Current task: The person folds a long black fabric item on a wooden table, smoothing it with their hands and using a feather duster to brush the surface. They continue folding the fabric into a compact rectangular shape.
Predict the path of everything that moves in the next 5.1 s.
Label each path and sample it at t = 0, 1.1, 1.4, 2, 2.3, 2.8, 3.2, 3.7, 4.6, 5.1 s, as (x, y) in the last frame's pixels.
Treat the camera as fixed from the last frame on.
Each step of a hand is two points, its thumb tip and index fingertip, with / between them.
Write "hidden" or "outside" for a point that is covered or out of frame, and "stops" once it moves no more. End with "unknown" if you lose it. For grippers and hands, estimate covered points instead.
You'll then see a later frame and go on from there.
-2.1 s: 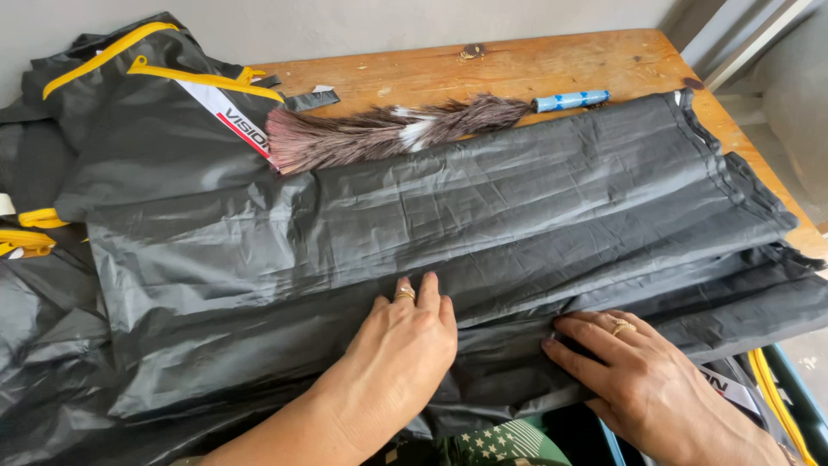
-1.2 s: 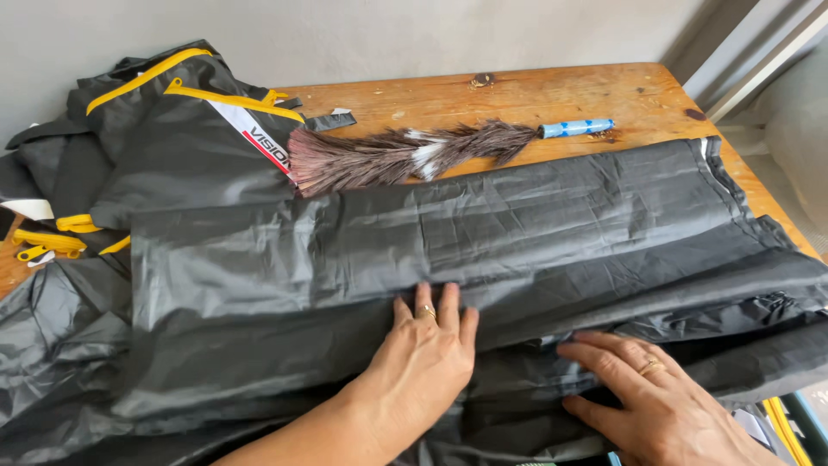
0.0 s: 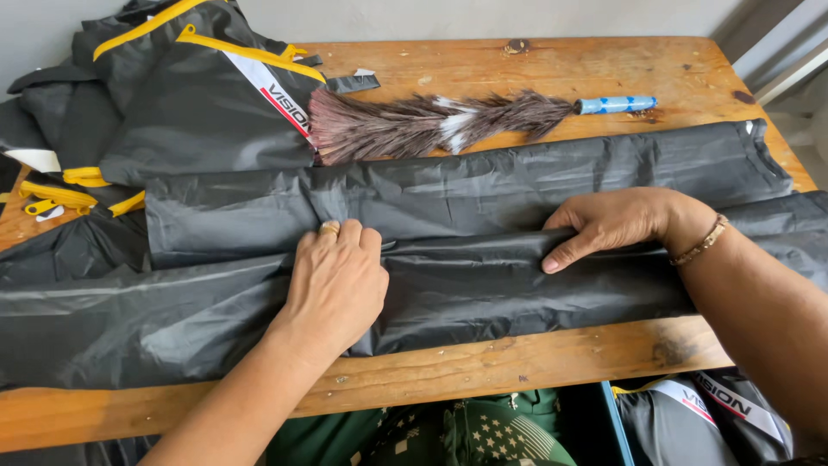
long black fabric garment: (440, 246) (446, 244) (451, 236) (466, 246) (461, 244) (452, 241) (476, 237) (467, 240) (462, 243) (557, 268)
left hand: (373, 262)/(366, 263) (382, 258)/(365, 251) (375, 245)/(362, 231) (461, 309)/(439, 245) (457, 307)/(437, 245) (330, 283)/(311, 225) (458, 286)/(445, 224) (462, 293)/(449, 230) (452, 294)/(451, 231) (458, 322)/(456, 260)
right hand: (546, 270)/(554, 274) (512, 300)/(530, 221) (522, 285)/(536, 212) (543, 310)/(555, 237) (498, 305)/(486, 234) (497, 303)/(490, 231) (502, 303)/(498, 230) (508, 311)/(522, 217) (426, 334)/(440, 242) (556, 348)/(566, 266)

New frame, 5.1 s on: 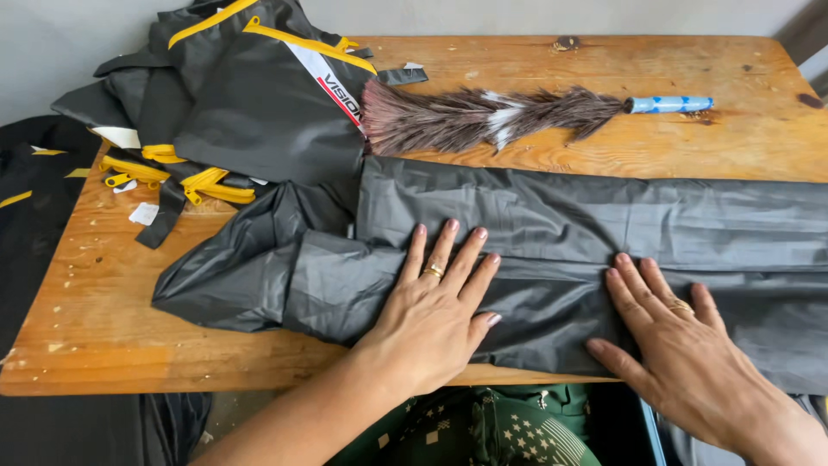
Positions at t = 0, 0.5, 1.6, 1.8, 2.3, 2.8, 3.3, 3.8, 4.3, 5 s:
long black fabric garment: (602, 269) (607, 265) (631, 270) (628, 272) (630, 268) (625, 267) (615, 269) (517, 275) (491, 273) (479, 268)
left hand: (498, 316)/(498, 255) (441, 271)/(439, 220) (556, 291)/(540, 215) (547, 252)/(528, 200) (583, 268)/(564, 217) (430, 180)/(379, 145) (512, 258)/(500, 201) (519, 301)/(506, 265) (419, 286)/(444, 281) (519, 303)/(510, 237)
right hand: (595, 350)/(610, 268) (534, 339)/(535, 258) (533, 338)/(533, 261) (532, 339)/(538, 260) (533, 338)/(535, 265) (530, 339)/(542, 259) (550, 328)/(564, 248) (535, 333)/(545, 259) (596, 289)/(596, 276) (522, 339)/(539, 252)

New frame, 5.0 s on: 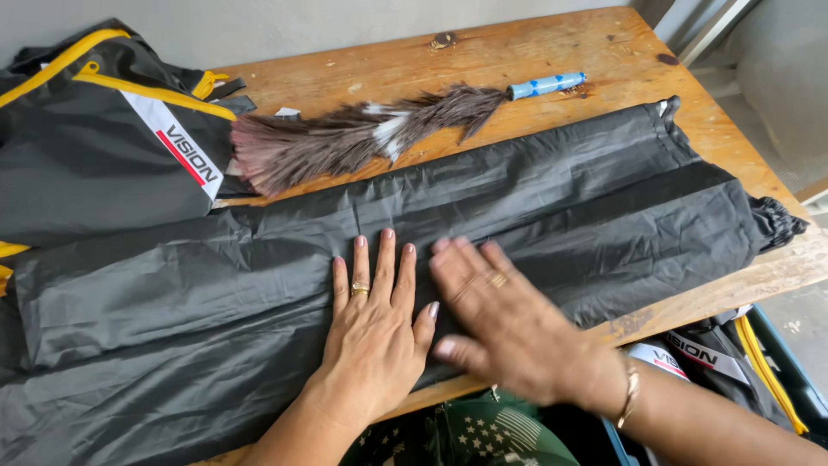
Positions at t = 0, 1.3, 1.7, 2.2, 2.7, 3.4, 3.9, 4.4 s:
right hand: (438, 350)/(433, 259) (390, 398)/(379, 293) (588, 217)/(608, 163) (488, 295)/(478, 231) (419, 380)/(401, 281) (388, 299)/(376, 226) (515, 163)/(531, 131) (470, 291)/(462, 222)

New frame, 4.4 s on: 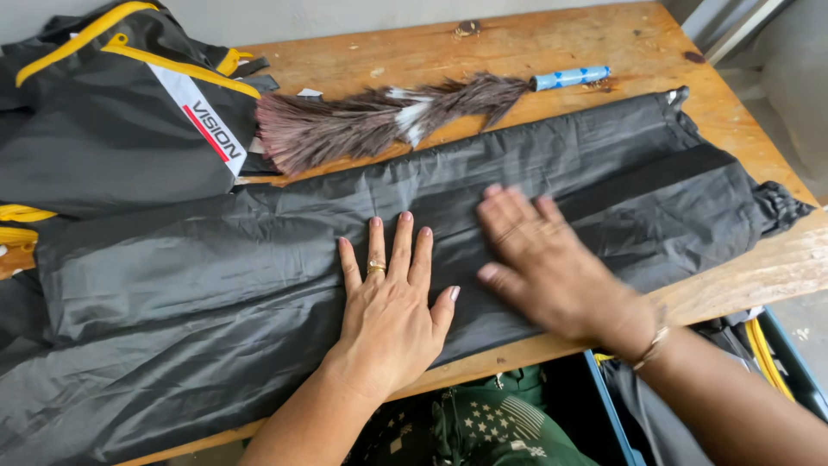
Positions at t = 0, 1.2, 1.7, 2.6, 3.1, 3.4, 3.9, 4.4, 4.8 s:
long black fabric garment: (391, 274) (392, 275) (391, 260) (400, 271) (402, 258) (404, 250) (398, 257) (416, 244) (419, 252)
left hand: (455, 290)/(425, 229) (458, 290)/(427, 232) (432, 292)/(411, 234) (420, 299)/(406, 236) (417, 299)/(404, 236) (421, 301)/(408, 236) (395, 303)/(386, 240) (247, 300)/(198, 239) (535, 270)/(521, 208)

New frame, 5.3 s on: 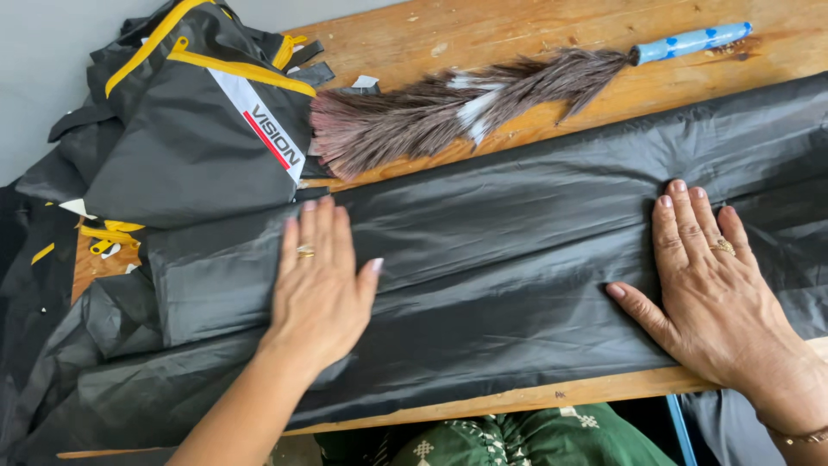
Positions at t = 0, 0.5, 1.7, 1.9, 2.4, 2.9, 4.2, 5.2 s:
left hand: (379, 260)/(343, 208) (482, 255)/(450, 188) (477, 259)/(466, 189) (472, 256)/(455, 189) (476, 252)/(455, 189) (472, 251)/(454, 189) (467, 248)/(450, 189) (465, 247)/(450, 190)
right hand: (615, 296)/(664, 201) (618, 294)/(664, 195) (430, 304)/(443, 201) (482, 252)/(496, 168) (551, 229)/(611, 127) (579, 234)/(603, 156) (427, 310)/(429, 220) (564, 197)/(601, 127)

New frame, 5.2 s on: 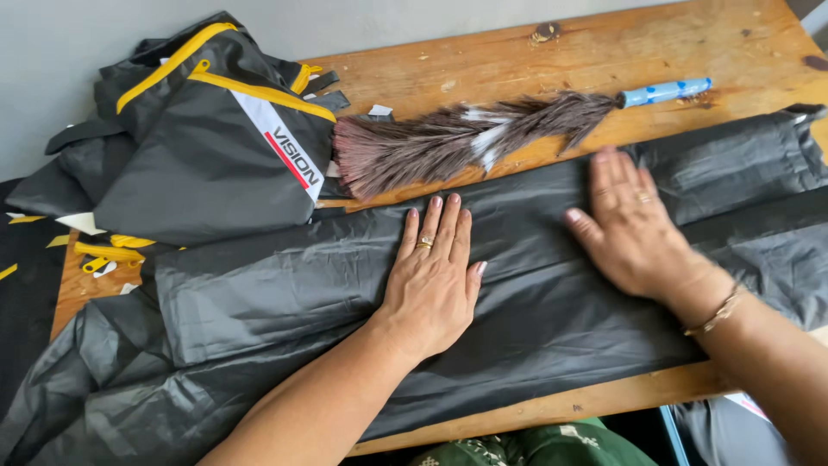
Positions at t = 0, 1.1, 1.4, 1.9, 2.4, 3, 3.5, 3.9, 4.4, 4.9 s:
long black fabric garment: (502, 278) (579, 277) (579, 272) (582, 274) (583, 272) (581, 272) (577, 274) stops
left hand: (482, 264)/(466, 210) (508, 289)/(500, 229) (478, 264)/(448, 211) (523, 265)/(492, 210) (419, 230)/(372, 192) (460, 250)/(424, 203) (450, 252)/(415, 194) (454, 267)/(433, 210) stops
right hand: (568, 219)/(599, 157) (505, 304)/(504, 228) (505, 300)/(498, 229) (504, 302)/(498, 230) (500, 304)/(495, 230) (501, 304)/(495, 231) (501, 305)/(496, 232) (457, 314)/(459, 223) (515, 266)/(526, 197) (542, 264)/(578, 186)

